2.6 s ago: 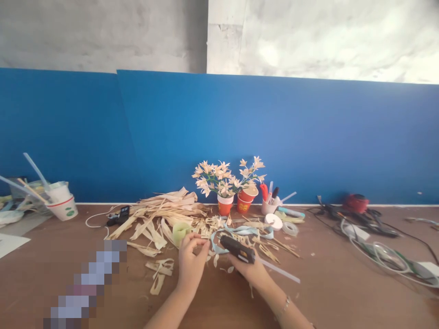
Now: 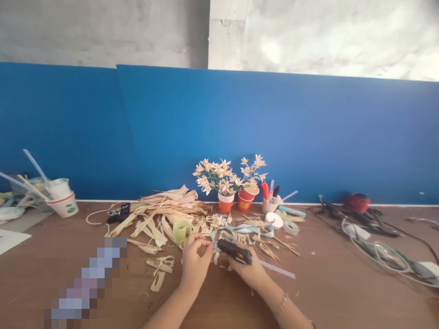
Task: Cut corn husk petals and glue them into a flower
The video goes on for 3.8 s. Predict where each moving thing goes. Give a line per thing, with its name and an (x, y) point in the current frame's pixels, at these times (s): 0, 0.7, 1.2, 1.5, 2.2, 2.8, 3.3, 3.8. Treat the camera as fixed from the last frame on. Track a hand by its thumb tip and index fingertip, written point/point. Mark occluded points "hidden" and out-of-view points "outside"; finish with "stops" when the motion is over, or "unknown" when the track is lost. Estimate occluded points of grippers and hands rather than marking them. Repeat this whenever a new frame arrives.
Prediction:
black hot glue gun: (235, 251) (235, 251) (235, 251) (235, 251) (239, 252) (249, 239) (285, 244) (282, 244)
left hand: (210, 244)/(212, 248) (210, 244)/(212, 248) (210, 244)/(212, 248) (210, 244)/(212, 248) (211, 248)/(213, 250) (209, 241)/(210, 247) (210, 237)/(208, 240) (210, 237)/(207, 240)
right hand: (228, 256)/(231, 260) (230, 258)/(233, 260) (230, 258)/(234, 260) (230, 257)/(233, 260) (232, 259)/(235, 263) (253, 248)/(254, 245) (287, 254)/(285, 246) (283, 250)/(283, 247)

